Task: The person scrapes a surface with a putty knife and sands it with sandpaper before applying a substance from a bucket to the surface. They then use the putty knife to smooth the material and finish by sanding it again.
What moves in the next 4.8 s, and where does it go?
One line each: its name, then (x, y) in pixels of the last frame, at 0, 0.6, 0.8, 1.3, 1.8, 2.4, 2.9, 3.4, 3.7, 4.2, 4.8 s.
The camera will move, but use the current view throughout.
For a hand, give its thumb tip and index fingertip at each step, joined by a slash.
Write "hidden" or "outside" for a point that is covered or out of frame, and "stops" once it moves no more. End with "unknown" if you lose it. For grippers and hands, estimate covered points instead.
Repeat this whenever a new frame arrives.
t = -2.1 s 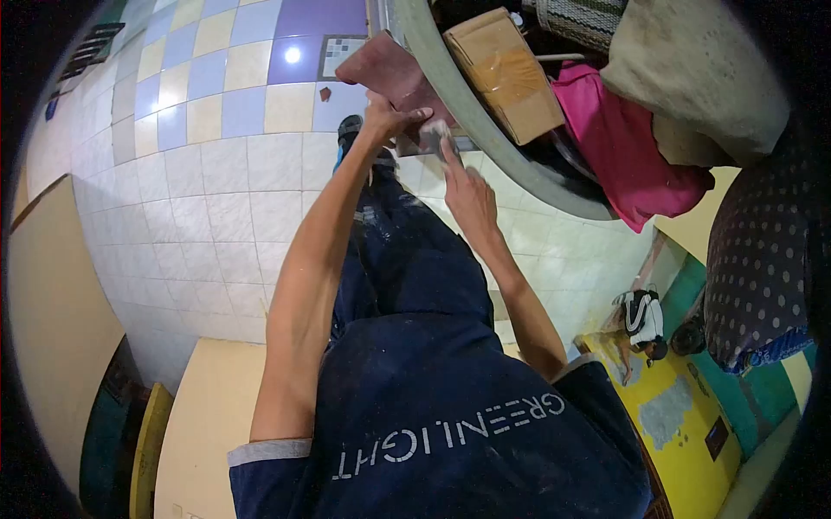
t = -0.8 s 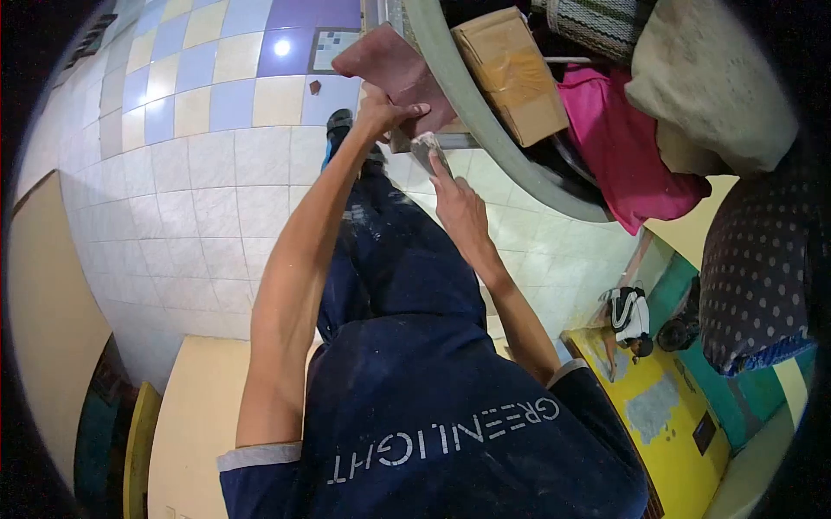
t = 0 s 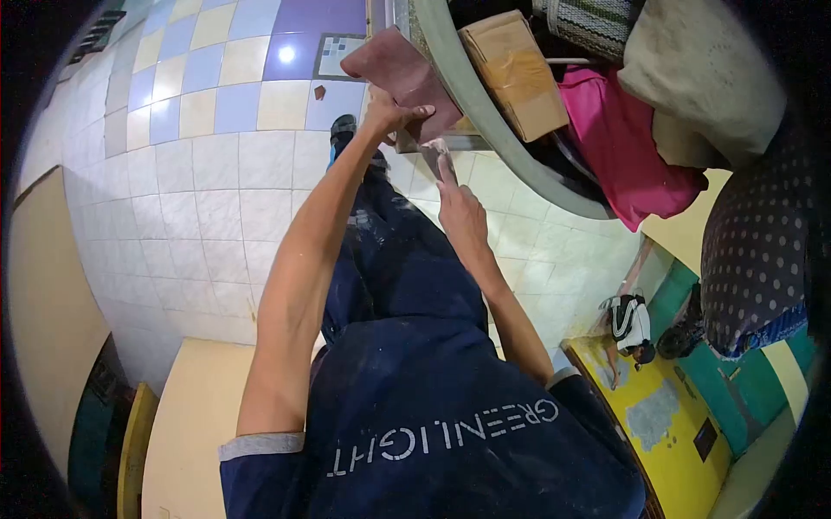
reddish-brown sandpaper sheet: (403, 79) (401, 79) (401, 78) (406, 77) (389, 85) (388, 87) (391, 89) stops
metal putty knife with dark handle: (447, 173) (447, 172) (450, 161) (450, 161) (451, 154) (439, 160) (441, 156) (443, 153) (447, 146) (444, 159) (442, 158)
left hand: (432, 110)/(389, 81) (433, 114)/(392, 87) (432, 115)/(386, 84) (404, 114)/(392, 92) (410, 123)/(440, 98) (408, 116)/(435, 96) (411, 120)/(438, 98) (415, 122)/(441, 98) (414, 120)/(439, 98) stops
right hand: (443, 182)/(446, 154) (446, 186)/(449, 158) (445, 177)/(446, 149) (445, 177)/(447, 148) (445, 175)/(445, 145) (436, 172)/(439, 143) (437, 170)/(442, 139) (438, 168)/(442, 142) (441, 158)/(448, 129) (441, 173)/(444, 147) (435, 177)/(440, 149)

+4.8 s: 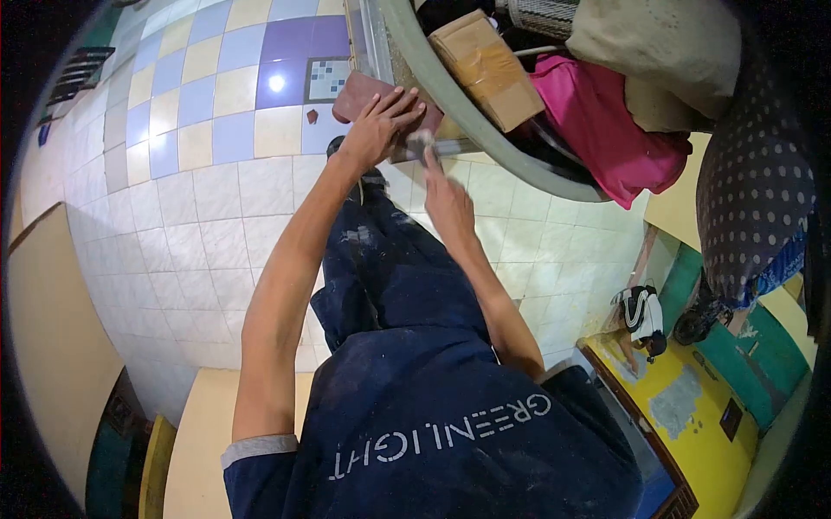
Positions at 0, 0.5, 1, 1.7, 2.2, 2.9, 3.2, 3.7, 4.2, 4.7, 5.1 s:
metal putty knife with dark handle: (432, 163) (447, 193) (421, 205) (393, 250) (392, 183) (387, 187) (386, 190) (393, 189) (387, 185) stops
left hand: (396, 131)/(423, 106) (396, 131)/(422, 106) (394, 131)/(418, 114) (397, 156)/(409, 137) (407, 136)/(406, 136) (402, 142)/(401, 142) (400, 144)/(403, 144) (399, 142)/(413, 119) (408, 144)/(420, 119) (408, 147)/(421, 117) (405, 143)/(428, 122)
right hand: (427, 183)/(429, 156) (451, 176)/(432, 182) (441, 190)/(400, 206) (436, 267)/(331, 284) (405, 172)/(379, 185) (399, 176)/(374, 187) (400, 179)/(372, 187) (403, 177)/(392, 183) (397, 179)/(379, 192) (389, 177)/(369, 182) (398, 170)/(383, 172)

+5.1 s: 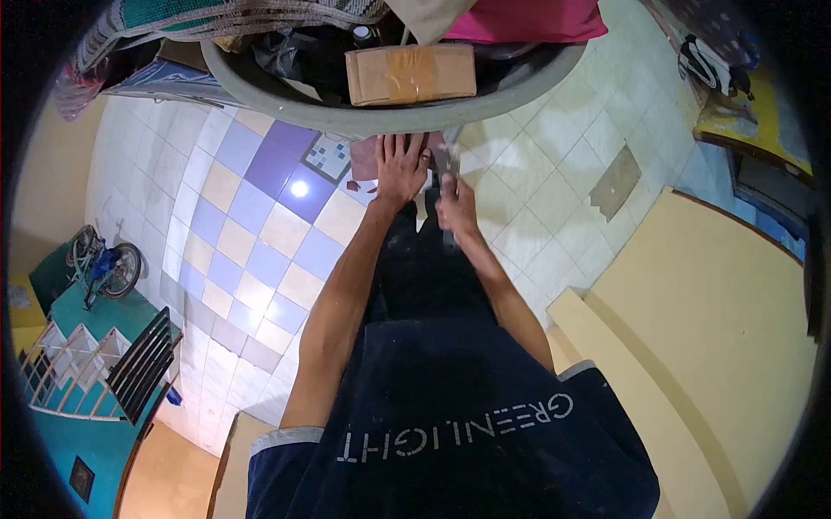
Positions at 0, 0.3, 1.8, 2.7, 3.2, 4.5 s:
reddish-brown sandpaper sheet: (388, 153) (386, 153) (381, 154) (402, 166) (417, 168) (421, 163)
metal putty knife with dark handle: (448, 186) (450, 179) (460, 189) (458, 192) (456, 177) (457, 169)
left hand: (427, 150)/(421, 121) (431, 151)/(422, 124) (430, 156)/(419, 128) (423, 152)/(414, 128) (428, 160)/(428, 134) (431, 159)/(430, 137)
right hand: (444, 171)/(438, 181) (449, 161)/(446, 178) (453, 172)/(457, 183) (451, 173)/(450, 187) (451, 159)/(451, 174) (450, 153)/(449, 167)

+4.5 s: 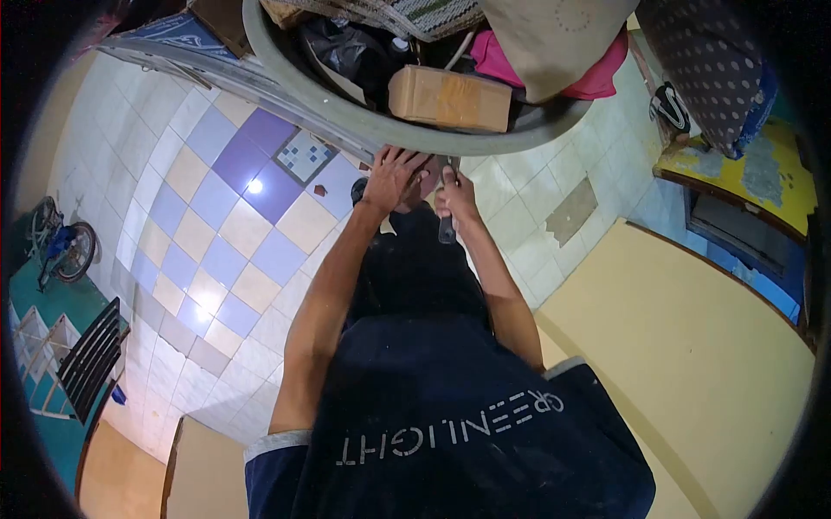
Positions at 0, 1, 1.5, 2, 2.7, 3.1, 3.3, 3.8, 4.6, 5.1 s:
reddish-brown sandpaper sheet: (415, 179) (414, 166) (221, 261) (75, 273) (110, 130) (101, 148) (65, 103) hidden hidden hidden
metal putty knife with dark handle: (449, 189) (447, 202) (262, 233) (95, 231) (137, 113) (124, 123) (96, 104) (110, 36) (114, 32) (117, 42)
left hand: (427, 177)/(428, 155) (420, 176)/(387, 167) (205, 255)/(218, 247) (66, 267)/(71, 262) (107, 126)/(108, 130) (100, 142)/(103, 144) unknown
right hand: (445, 173)/(441, 186) (439, 181)/(440, 191) (245, 232)/(266, 236) (87, 230)/(101, 234) (133, 115)/(141, 114) (123, 121)/(128, 119) (93, 104)/(98, 106) unknown

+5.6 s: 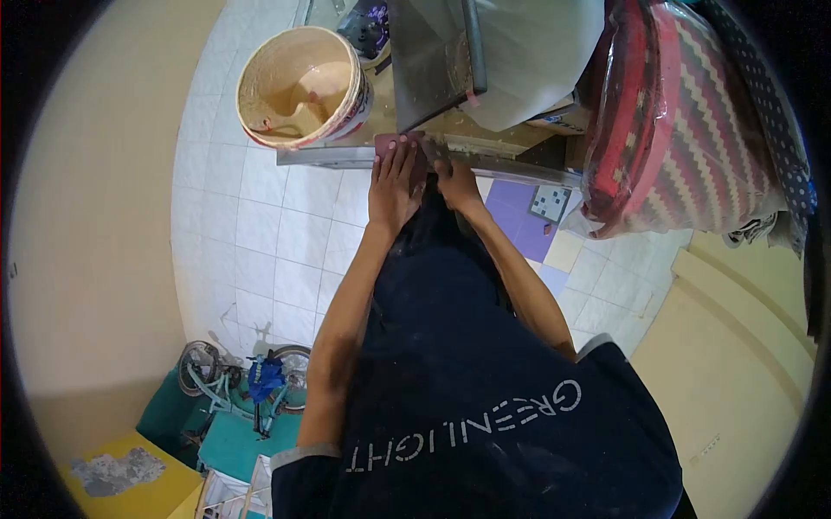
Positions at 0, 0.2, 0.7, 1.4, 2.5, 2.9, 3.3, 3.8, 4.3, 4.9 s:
left hand: (421, 185)/(412, 145) (420, 185)/(412, 142) (416, 185)/(411, 140) (420, 186)/(409, 140) (414, 160)/(410, 143) stops
right hand: (435, 164)/(437, 162) (436, 157)/(440, 164) (432, 152)/(434, 147) (436, 150)/(442, 152) (446, 156)/(446, 164) (442, 157)/(444, 156) (438, 151)/(443, 145) (441, 156)/(443, 145) (437, 159)/(439, 154) (434, 155)/(442, 160)

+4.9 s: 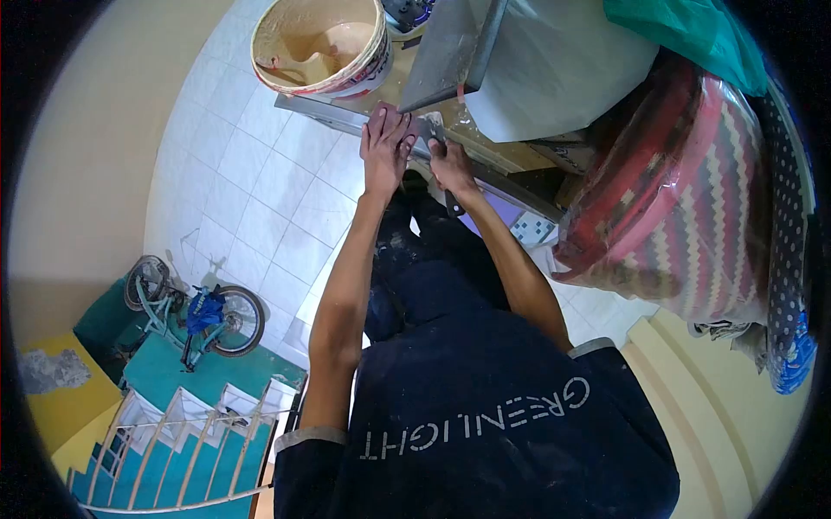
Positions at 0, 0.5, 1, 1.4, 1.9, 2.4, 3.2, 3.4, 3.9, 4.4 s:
metal putty knife with dark handle: (440, 152) (439, 149) (442, 148) (446, 158) (446, 160) (441, 163) (446, 163) (446, 162) (470, 248) (495, 332)
right hand: (429, 145)/(436, 152) (427, 144)/(437, 139) (432, 142)/(437, 147) (433, 141)/(437, 138) (433, 142)/(437, 148) (428, 147)/(440, 141) (434, 145)/(443, 151) (435, 147)/(443, 149) (481, 206)/(458, 258) (522, 310)/(422, 358)

